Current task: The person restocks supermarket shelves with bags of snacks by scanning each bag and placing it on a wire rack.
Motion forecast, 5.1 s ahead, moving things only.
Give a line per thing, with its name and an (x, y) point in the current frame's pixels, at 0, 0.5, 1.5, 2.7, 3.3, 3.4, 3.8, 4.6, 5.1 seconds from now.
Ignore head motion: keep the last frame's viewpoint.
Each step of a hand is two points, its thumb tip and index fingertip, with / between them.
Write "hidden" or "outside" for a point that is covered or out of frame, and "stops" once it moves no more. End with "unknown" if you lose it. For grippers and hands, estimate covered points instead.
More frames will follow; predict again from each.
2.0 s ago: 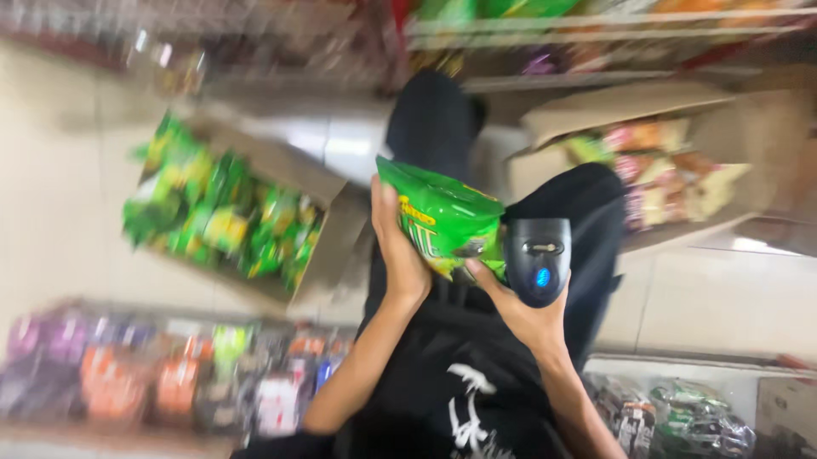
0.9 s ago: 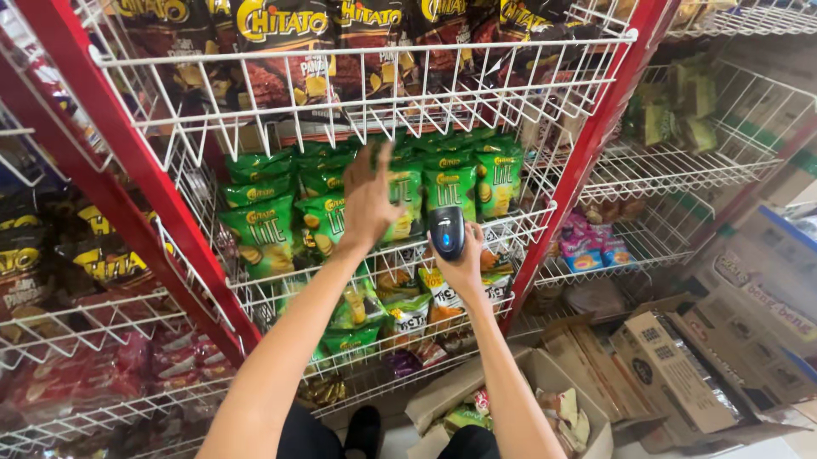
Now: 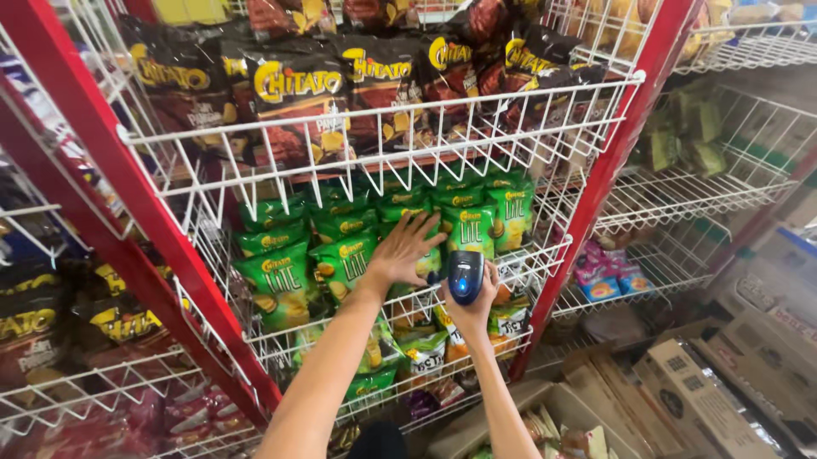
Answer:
black barcode scanner: (465, 275) (437, 370) outside outside outside outside outside outside (565, 359)
green Chitato Lite bag: (411, 242) (408, 299) stops
green Chitato Lite bag: hidden hidden hidden outside outside outside outside outside (481, 280)
left hand: (424, 287)/(446, 230) outside outside outside outside outside outside outside (510, 310)/(490, 306)
right hand: (444, 281)/(459, 266) (399, 379)/(413, 360) outside outside outside outside outside outside (527, 363)/(536, 337)

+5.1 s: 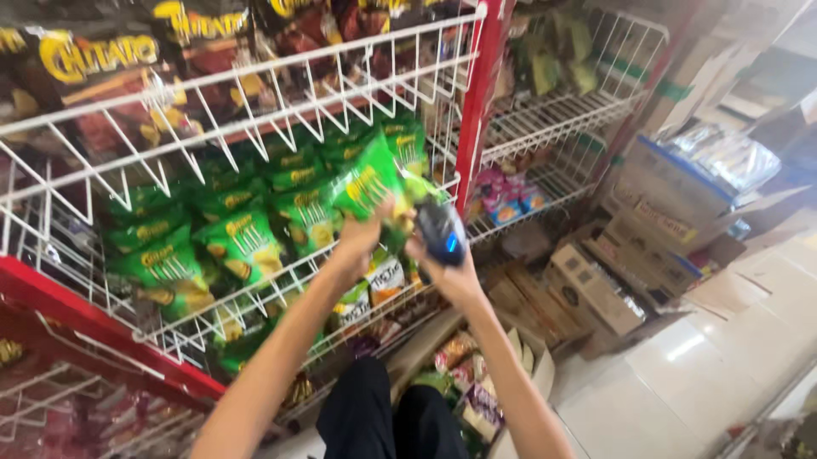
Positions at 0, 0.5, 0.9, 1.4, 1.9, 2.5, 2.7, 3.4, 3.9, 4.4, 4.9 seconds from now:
black barcode scanner: (440, 231) (421, 211) (428, 213) (430, 215) (433, 220) (435, 221) (435, 220) (414, 220) outside outside outside
green Chitato Lite bag: (373, 186) (418, 149) (431, 136) (436, 145) (432, 147) (436, 146) (434, 142) (396, 162) stops
left hand: (397, 205)/(386, 208) (433, 177)/(424, 156) (442, 174)/(419, 140) (439, 171)/(421, 128) (424, 166)/(431, 134) (442, 186)/(457, 175) (439, 187)/(453, 175) (386, 240)/(380, 226) outside outside outside
right hand: (409, 242)/(416, 218) (413, 223)/(418, 204) (414, 224)/(420, 209) (415, 226)/(422, 207) (416, 223)/(422, 205) (417, 216)/(425, 205) (417, 214)/(426, 203) (398, 228)/(422, 193) outside outside outside

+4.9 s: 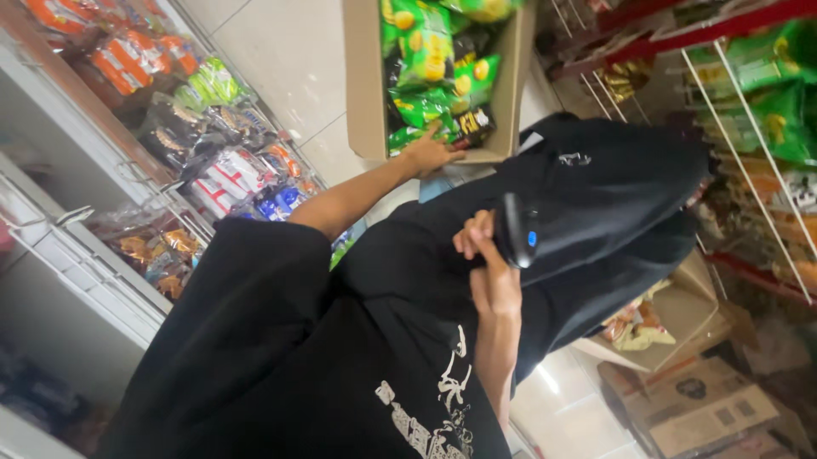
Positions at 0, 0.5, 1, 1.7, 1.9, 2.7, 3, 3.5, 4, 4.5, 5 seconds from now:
black barcode scanner: (516, 231) (491, 157) (514, 152) outside outside (626, 442) outside outside outside outside outside
green Chitato Lite bag: hidden outside (419, 69) (714, 298) (701, 377) (668, 258) (620, 345) outside outside outside outside
cardboard box of green snack bags: (437, 64) (458, 79) stops
left hand: (446, 160)/(469, 147) (410, 9)/outside (399, 78)/(381, 69) (709, 286)/(713, 238) (751, 349)/(705, 354) (686, 338)/(707, 292) (605, 353)/(649, 326) outside outside outside outside
right hand: (470, 234)/(486, 238) (461, 158)/(468, 163) (494, 150)/(493, 152) (707, 377)/(771, 386) outside (611, 430)/(602, 430) outside outside unknown

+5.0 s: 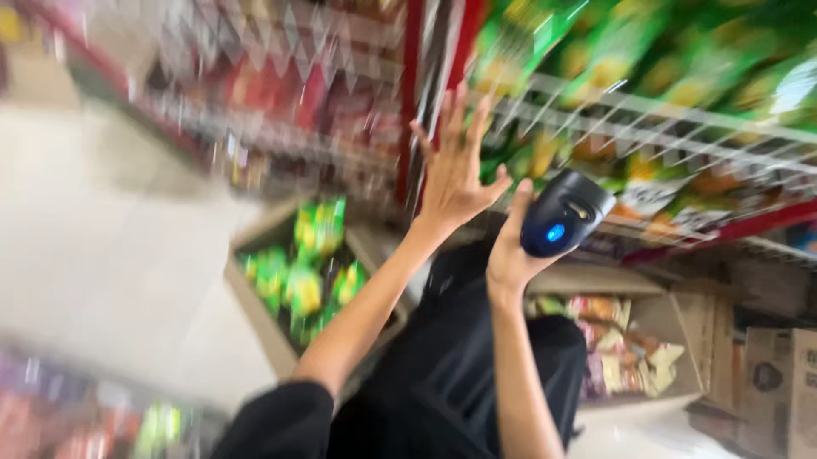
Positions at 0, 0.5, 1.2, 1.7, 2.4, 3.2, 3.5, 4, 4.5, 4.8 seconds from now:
black barcode scanner: (564, 214) (393, 272) (396, 292) (398, 333) (439, 371) (687, 173) (675, 90) (673, 92) (639, 127) (486, 216)
green Chitato Lite bag: hidden (293, 262) (289, 252) (293, 256) (351, 253) (641, 45) outside (647, 37) (609, 57) hidden
left hand: (500, 173)/(478, 107) (349, 267)/(311, 254) (301, 256)/(298, 257) (300, 251)/(328, 243) (359, 240)/(377, 245) (628, 26)/outside outside (659, 52)/outside (641, 66)/(651, 28) (421, 199)/(414, 184)
right hand: (515, 181)/(534, 181) (377, 283)/(389, 290) (375, 297)/(384, 303) (377, 359)/(383, 359) (410, 391)/(422, 402) (644, 166)/(677, 159) (652, 123)/(685, 86) (647, 116)/(685, 83) (607, 138)/(675, 100) (453, 225)/(467, 216)

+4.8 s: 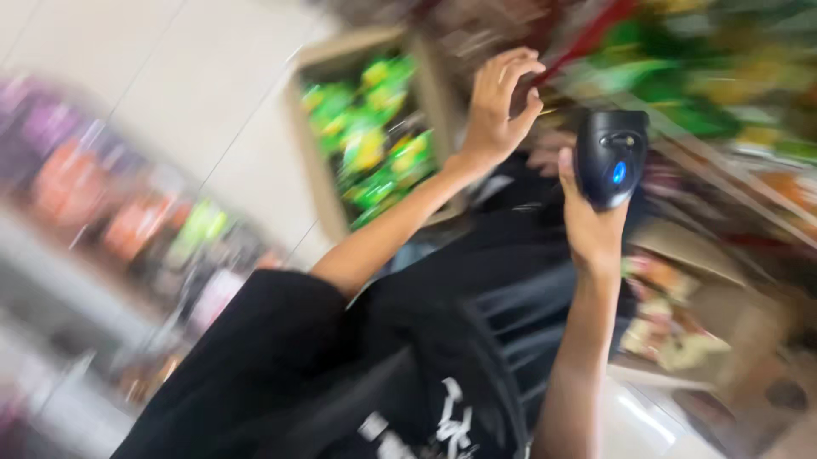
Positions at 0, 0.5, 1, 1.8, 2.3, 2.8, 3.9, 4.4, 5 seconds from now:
black barcode scanner: (610, 158) (408, 205) (420, 170) (466, 164) (453, 228) (538, 310) (778, 382) outside outside
green Chitato Lite bag: hidden (374, 89) (384, 71) (387, 119) (466, 136) (495, 137) (728, 347) outside outside
left hand: (535, 98)/(538, 74) (343, 126)/(319, 109) (402, 80)/(367, 57) (371, 121)/(350, 87) (426, 137)/(446, 142) (485, 160)/(471, 114) (712, 363)/(710, 365) outside outside
right hand: (561, 152)/(585, 146) (387, 215)/(392, 221) (397, 177)/(401, 181) (422, 162)/(447, 156) (452, 205)/(472, 188) (504, 306)/(501, 322) (750, 389)/(718, 340) outside outside

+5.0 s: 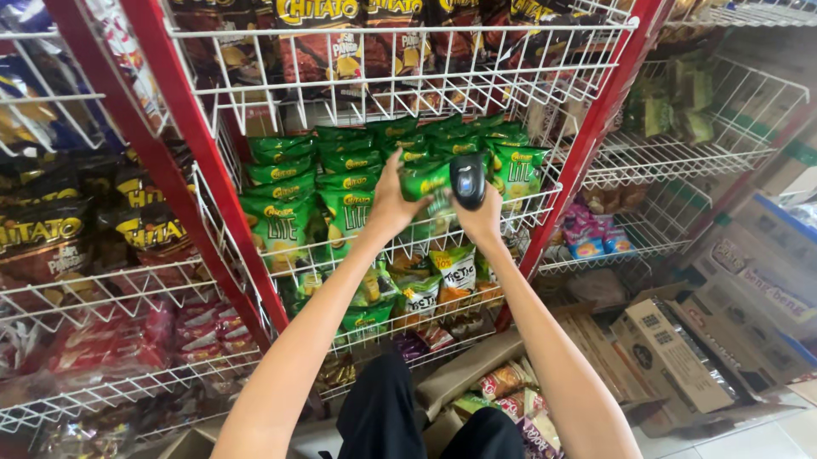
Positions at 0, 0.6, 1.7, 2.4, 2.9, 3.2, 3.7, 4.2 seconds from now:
black barcode scanner: (467, 180) (468, 190) (476, 213) (479, 221) stops
green Chitato Lite bag: (351, 217) (351, 217) (363, 238) (369, 235) (368, 233) (372, 236) (370, 228) (362, 220)
green Chitato Lite bag: (430, 191) (433, 212) (430, 226) (430, 226) (430, 226) (430, 226) (430, 226) (435, 219)
left hand: (433, 201)/(396, 144) (425, 201)/(421, 173) (383, 248)/(372, 199) (388, 243)/(379, 201) (386, 227)/(371, 197) (388, 233)/(376, 200) (397, 235)/(393, 194) (444, 233)/(439, 185)
right hand: (446, 190)/(458, 190) (441, 201)/(464, 200) (453, 219)/(481, 213) (458, 228)/(475, 221) (460, 227)/(477, 219) (460, 227)/(480, 217) (460, 231)/(482, 220) (459, 230)/(476, 220)

